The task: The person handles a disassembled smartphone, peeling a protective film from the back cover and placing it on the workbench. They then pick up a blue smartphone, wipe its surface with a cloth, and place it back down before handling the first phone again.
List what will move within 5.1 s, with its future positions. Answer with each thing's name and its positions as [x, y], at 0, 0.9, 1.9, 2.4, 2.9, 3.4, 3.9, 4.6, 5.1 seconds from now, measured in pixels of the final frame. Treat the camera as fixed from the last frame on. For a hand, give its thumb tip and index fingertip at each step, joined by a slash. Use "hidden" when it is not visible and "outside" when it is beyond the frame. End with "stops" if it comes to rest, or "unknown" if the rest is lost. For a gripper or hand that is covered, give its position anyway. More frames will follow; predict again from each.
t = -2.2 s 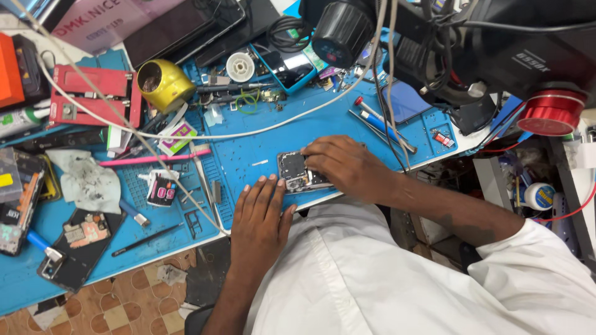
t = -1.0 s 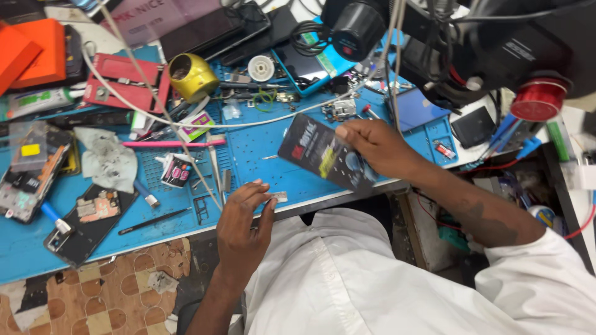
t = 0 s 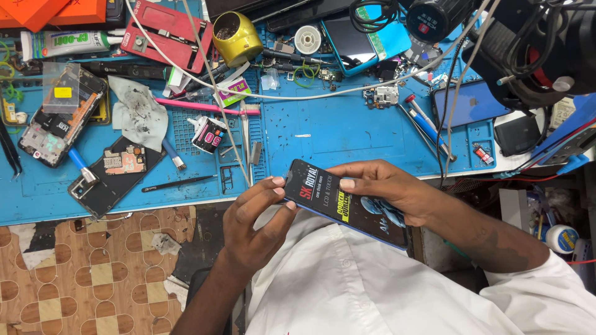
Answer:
disassembled smartphone: [346, 203] [343, 206] [352, 199] [361, 199] [365, 198] [380, 186] [388, 179] [343, 151] [371, 164]
left hand: [301, 203]/[293, 203] [324, 212]/[309, 209] [301, 182]/[289, 175] [313, 174]/[296, 169] [328, 184]/[294, 174] [342, 180]/[311, 155] [334, 159]/[319, 127] [338, 164]/[326, 135] [354, 182]/[362, 153]
right hand: [345, 182]/[323, 180] [343, 186]/[321, 180] [354, 180]/[326, 175] [359, 178]/[331, 176] [363, 178]/[330, 179] [376, 163]/[346, 156] [439, 153]/[337, 182] [375, 153]/[343, 148] [380, 181]/[394, 160]

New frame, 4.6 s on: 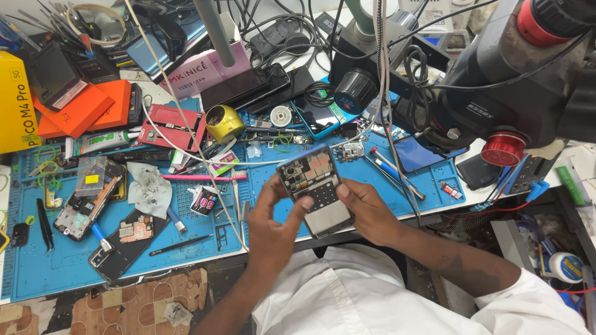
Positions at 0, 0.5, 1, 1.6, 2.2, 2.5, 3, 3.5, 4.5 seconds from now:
disassembled smartphone: [315, 191] [338, 199] [341, 205] [337, 204] [331, 200] [328, 199] [331, 201] [337, 200] [341, 199]
left hand: [309, 201]/[298, 179] [327, 215]/[328, 190] [331, 217]/[325, 210] [332, 214]/[326, 205] [328, 214]/[324, 203] [327, 212]/[323, 201] [327, 213]/[327, 203] [328, 208]/[328, 199] [331, 207]/[327, 200]
right hand: [341, 190]/[317, 190] [349, 212]/[355, 193] [352, 214]/[356, 199] [348, 216]/[350, 200] [349, 215]/[344, 199] [352, 215]/[342, 196] [352, 210]/[342, 195] [346, 208]/[341, 191] [358, 207]/[361, 190]

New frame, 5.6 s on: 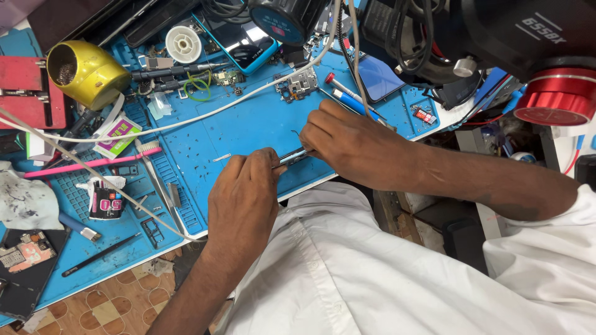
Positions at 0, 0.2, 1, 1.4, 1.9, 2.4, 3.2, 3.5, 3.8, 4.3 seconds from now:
disassembled smartphone: [291, 157] [290, 157] [288, 157] [288, 157] [272, 156] [298, 186] [283, 211] [279, 212] [271, 207] [271, 206]
left hand: [276, 175]/[272, 162] [278, 170]/[272, 158] [280, 167]/[268, 158] [279, 166]/[267, 158] [273, 164]/[259, 153] [284, 197]/[265, 189] [293, 227]/[257, 221] [287, 222]/[252, 220] [274, 218]/[241, 218] [278, 218]/[237, 214]
right hand: [318, 153]/[314, 143] [314, 160]/[311, 144] [311, 157]/[311, 145] [313, 154]/[314, 142] [320, 168]/[311, 124] [314, 206]/[300, 177] [313, 217]/[287, 181] [313, 217]/[284, 178] [308, 215]/[278, 174] [300, 219]/[275, 186]

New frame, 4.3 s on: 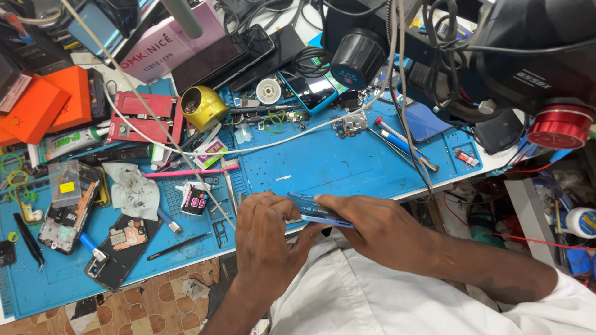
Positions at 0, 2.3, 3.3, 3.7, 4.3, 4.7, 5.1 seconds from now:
disassembled smartphone: [319, 211] hidden [332, 157] [329, 177] [329, 171] [350, 208] [319, 189]
left hand: [324, 222]/[294, 211] outside [317, 165]/[325, 163] [309, 167]/[322, 165] [310, 167]/[313, 166] [339, 197]/[347, 194] [304, 188]/[312, 187]
right hand: [340, 227]/[322, 194] [369, 121]/[374, 105] [360, 182]/[354, 164] [396, 141]/[379, 122] [341, 163]/[330, 145] [366, 183]/[351, 171] [343, 207]/[336, 191]

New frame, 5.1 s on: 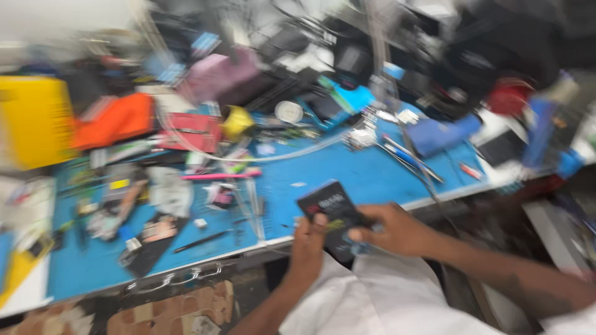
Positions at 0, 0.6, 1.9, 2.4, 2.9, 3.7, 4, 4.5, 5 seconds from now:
disassembled smartphone: [333, 221] hidden [367, 164] [377, 171] [372, 174] [365, 179] [349, 195] [324, 228] [321, 219]
left hand: [320, 219]/[328, 221] [331, 198]/[334, 188] [318, 209]/[322, 209] [156, 191]/[174, 171] [318, 228]/[324, 241] [319, 250]/[316, 245] [311, 247]/[310, 249] [291, 238]/[280, 215] [294, 246]/[277, 233]
right hand: [354, 236]/[349, 223] [335, 189]/[330, 179] [364, 175]/[362, 168] [365, 172]/[363, 165] unknown

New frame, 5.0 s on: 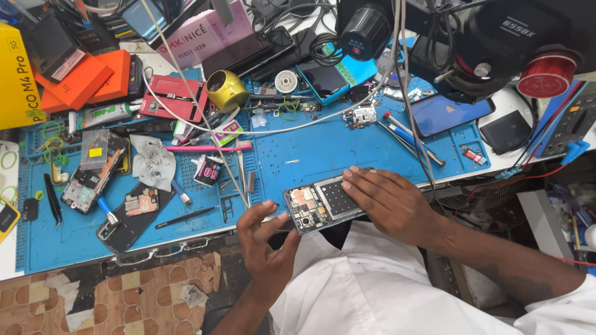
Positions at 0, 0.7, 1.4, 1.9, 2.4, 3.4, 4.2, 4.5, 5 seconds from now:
disassembled smartphone: [331, 200] [333, 207] [332, 209] [330, 216] [332, 213] [302, 228] [302, 237] [298, 236] [295, 239]
left hand: [300, 227]/[284, 215] [309, 248]/[305, 253] [303, 248]/[299, 251] [310, 255]/[287, 239] [301, 243]/[272, 210] [298, 221]/[301, 213] [302, 228]/[303, 215] [298, 228]/[301, 217] [295, 227]/[298, 215]
right hand: [365, 199]/[347, 181] [356, 201]/[346, 193] [356, 205]/[345, 196] [357, 211]/[345, 200] [357, 212]/[346, 199] [345, 230]/[340, 217] [365, 182]/[359, 180] [369, 180]/[404, 185] [341, 180]/[378, 183]

